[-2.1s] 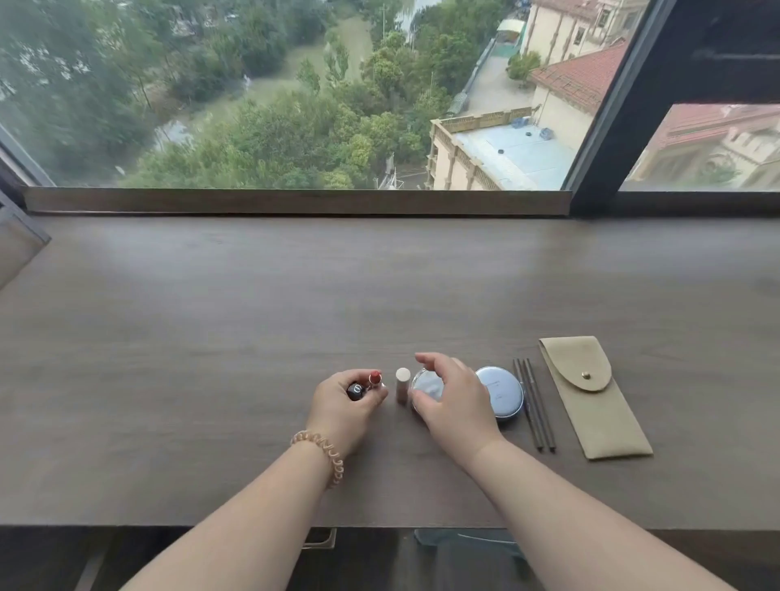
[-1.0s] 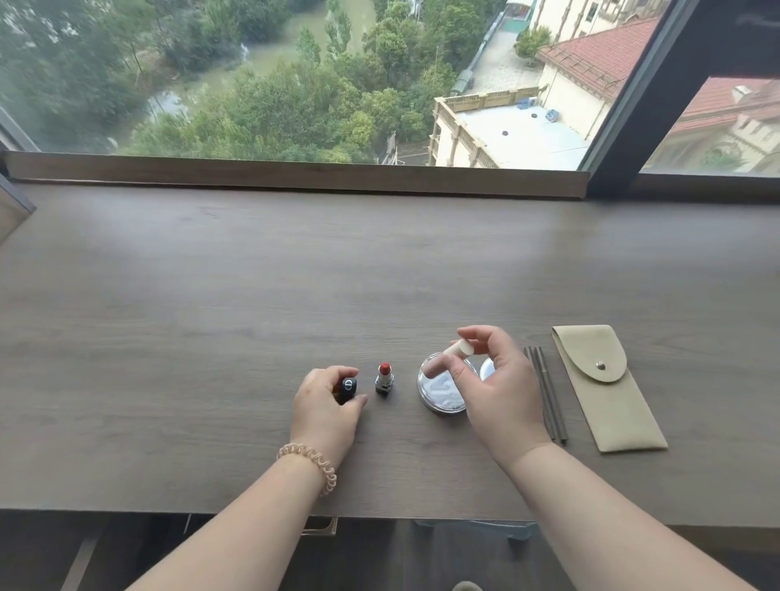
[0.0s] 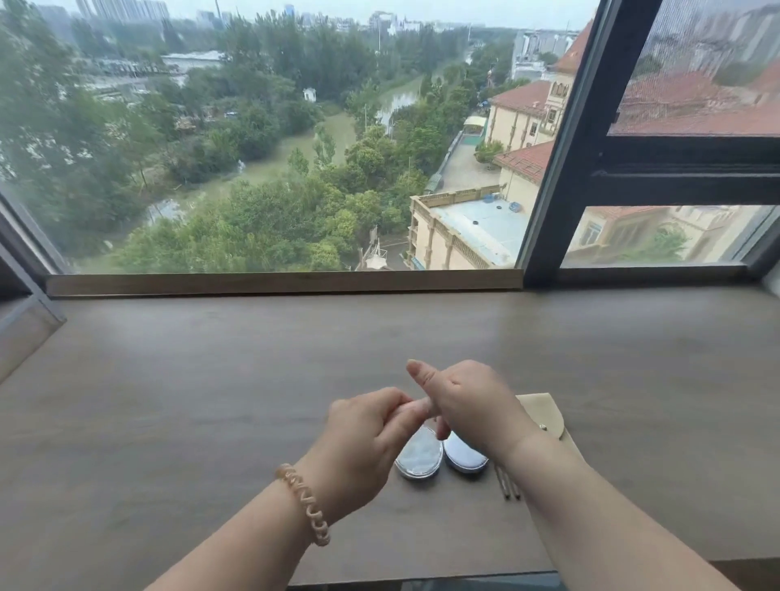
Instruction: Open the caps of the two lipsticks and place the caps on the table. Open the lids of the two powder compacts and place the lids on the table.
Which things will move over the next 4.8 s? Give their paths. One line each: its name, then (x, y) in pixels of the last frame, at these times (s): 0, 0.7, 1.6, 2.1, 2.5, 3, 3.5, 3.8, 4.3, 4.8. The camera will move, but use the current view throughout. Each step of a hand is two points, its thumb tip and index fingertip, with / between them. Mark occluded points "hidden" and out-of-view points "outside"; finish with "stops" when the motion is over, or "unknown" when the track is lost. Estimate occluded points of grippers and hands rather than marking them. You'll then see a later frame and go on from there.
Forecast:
pink lip gloss tube: (412, 414) (398, 399) (409, 393) (368, 348) (353, 423) (362, 465) (362, 466) (364, 471) stops
cream lip gloss cap with applicator: (429, 407) (426, 398) (433, 393) (470, 366) (429, 408) (386, 447) (378, 456) stops
clear-lidded compact with black puff: (418, 455) (418, 455) (418, 455) (418, 455) (418, 455) (418, 455) (418, 455) (418, 455) (413, 442) (436, 389)
left hand: (432, 399)/(417, 426) (412, 382)/(402, 417) (418, 377)/(409, 407) (381, 336)/(376, 364) (373, 420)/(370, 418) (374, 466)/(362, 464) (372, 465)/(362, 466) (374, 467)/(363, 468) (374, 462)/(348, 449) (423, 401)/(390, 367)
right hand: (410, 355)/(427, 428) (415, 367)/(416, 412) (414, 391)/(421, 398) (459, 376)/(469, 370) (422, 421)/(427, 415) (382, 446)/(384, 441) (375, 457)/(378, 450) (380, 462)/(380, 452) (414, 467)/(404, 418) (438, 395)/(424, 373)

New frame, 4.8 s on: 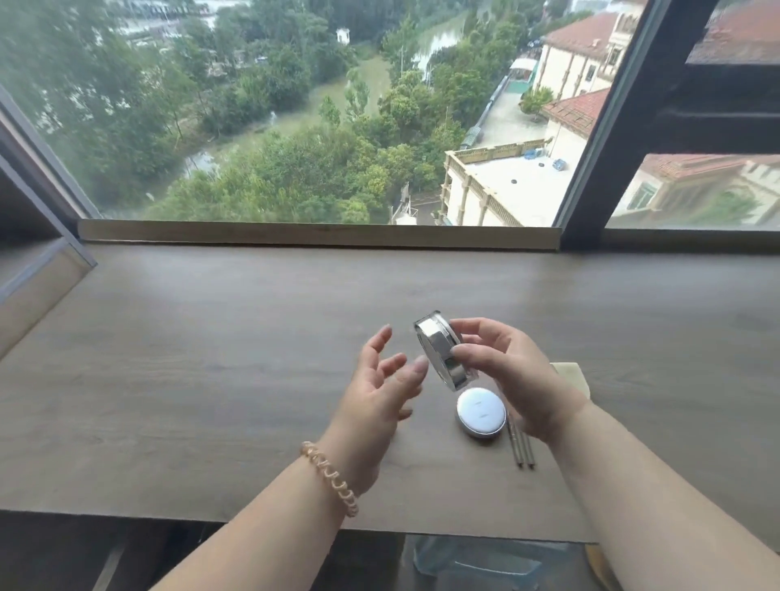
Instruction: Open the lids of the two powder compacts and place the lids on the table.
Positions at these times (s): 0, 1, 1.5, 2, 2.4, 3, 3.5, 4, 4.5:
clear-lidded compact with black puff: (444, 351) (508, 359) (528, 365) (524, 422) (476, 455) (434, 419) (440, 409) (443, 410) (464, 420)
left hand: (431, 363)/(400, 324) (505, 380)/(506, 336) (495, 386)/(506, 347) (487, 403)/(486, 404) (454, 450)/(441, 447) (430, 435)/(419, 438) (429, 423)/(415, 434) (426, 430)/(418, 435) (424, 421)/(413, 415)
right hand: (450, 357)/(437, 333) (498, 367)/(468, 318) (504, 324)/(476, 343) (512, 322)/(510, 357) (454, 359)/(467, 403) (434, 377)/(434, 373) (437, 371)/(435, 367) (432, 372)/(432, 363) (477, 432)/(474, 376)

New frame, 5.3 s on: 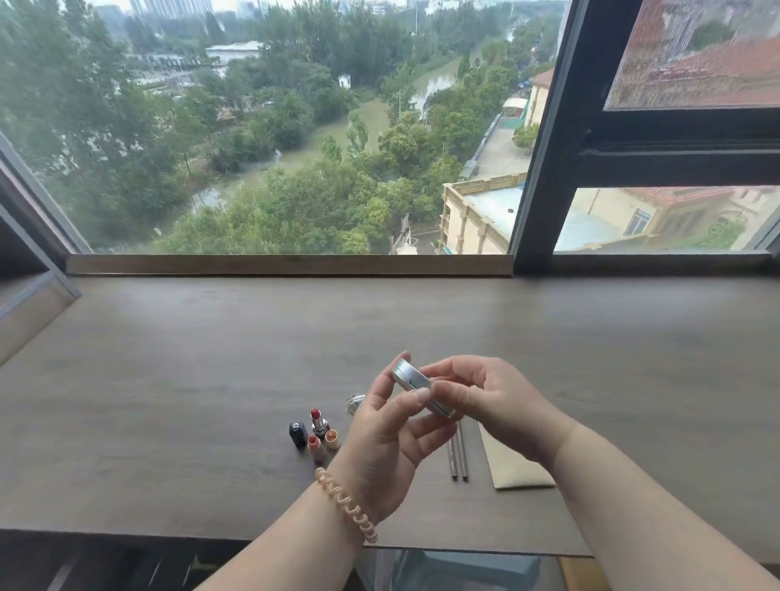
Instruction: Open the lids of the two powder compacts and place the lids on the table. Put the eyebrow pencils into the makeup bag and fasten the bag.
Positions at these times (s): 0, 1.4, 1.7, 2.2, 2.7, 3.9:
matte silver compact with white puff: (422, 389) (384, 402) (437, 421) (425, 451) (417, 451) (423, 448)
left hand: (438, 399)/(421, 354) (389, 408)/(427, 381) (439, 443)/(451, 411) (427, 469)/(428, 469) (420, 466)/(409, 470) (399, 458)/(398, 458)
right hand: (427, 392)/(417, 376) (399, 394)/(398, 370) (445, 361)/(445, 374) (426, 395)/(439, 412) (415, 393)/(429, 412) (453, 447)/(473, 458)

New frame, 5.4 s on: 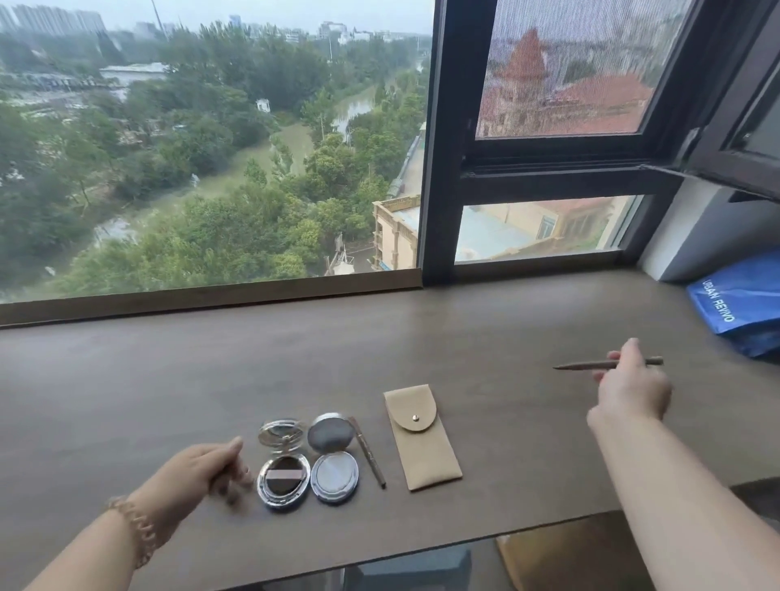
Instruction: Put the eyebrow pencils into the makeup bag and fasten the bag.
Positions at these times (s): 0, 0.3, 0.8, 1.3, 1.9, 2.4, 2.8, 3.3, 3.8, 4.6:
brown eyebrow pencil: (608, 364) (469, 400) (392, 436) (381, 456) stops
brown eyebrow pencil: (368, 452) (368, 452) (368, 452) (366, 455) (379, 444) (390, 394) (401, 393) (442, 404) (390, 441) (395, 464)
small brown pencil cap: (236, 448) (300, 433) (356, 466) (363, 470) (363, 477) (363, 477) (363, 477) (363, 477) hidden hidden
small brown pencil cap: hidden hidden hidden hidden hidden hidden hidden (299, 439) (365, 463) hidden
left hand: (242, 442)/(238, 489) (296, 449)/(313, 453) (366, 469)/(358, 469) (370, 467)/(356, 446) (350, 455)/(346, 429) (379, 416)/(377, 429) (382, 416)/(364, 442) (296, 435)/(301, 475) (377, 460)/(364, 481) (388, 465)/(380, 474)
right hand: (633, 345)/(609, 359) (459, 394)/(455, 394) (380, 476)/(386, 429) (379, 505)/(393, 484) (390, 453)/(395, 457) (404, 360)/(403, 379) (403, 369)/(396, 391) (420, 404)/(420, 391) (378, 488)/(383, 441) (417, 438)/(419, 406)

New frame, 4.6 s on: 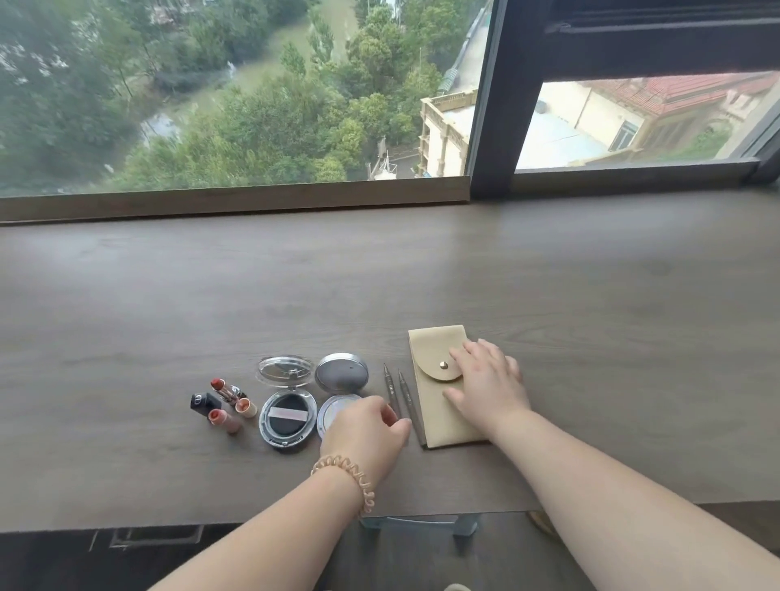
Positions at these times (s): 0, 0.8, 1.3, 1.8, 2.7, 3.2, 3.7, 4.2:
beige snap makeup pouch: (448, 386) (467, 373) (447, 434) (406, 510) (629, 525) (619, 487) (566, 437) (510, 430)
bunch of makeup brushes: hidden hidden hidden (432, 377) (515, 355) (559, 343) (550, 292) (484, 348)
left hand: (405, 414)/(394, 424) (415, 403)/(396, 398) (445, 402)/(449, 351) (421, 472)/(432, 399) (568, 453)/(591, 401) (591, 437)/(575, 362) (543, 410)/(534, 352) (484, 441)/(463, 409)
right hand: (443, 383)/(449, 346) (470, 343)/(470, 356) (451, 378)/(438, 349) (497, 297)/(480, 325) (532, 362)/(579, 355) (501, 296)/(538, 314) (597, 177)/(583, 209) (503, 365)/(502, 358)

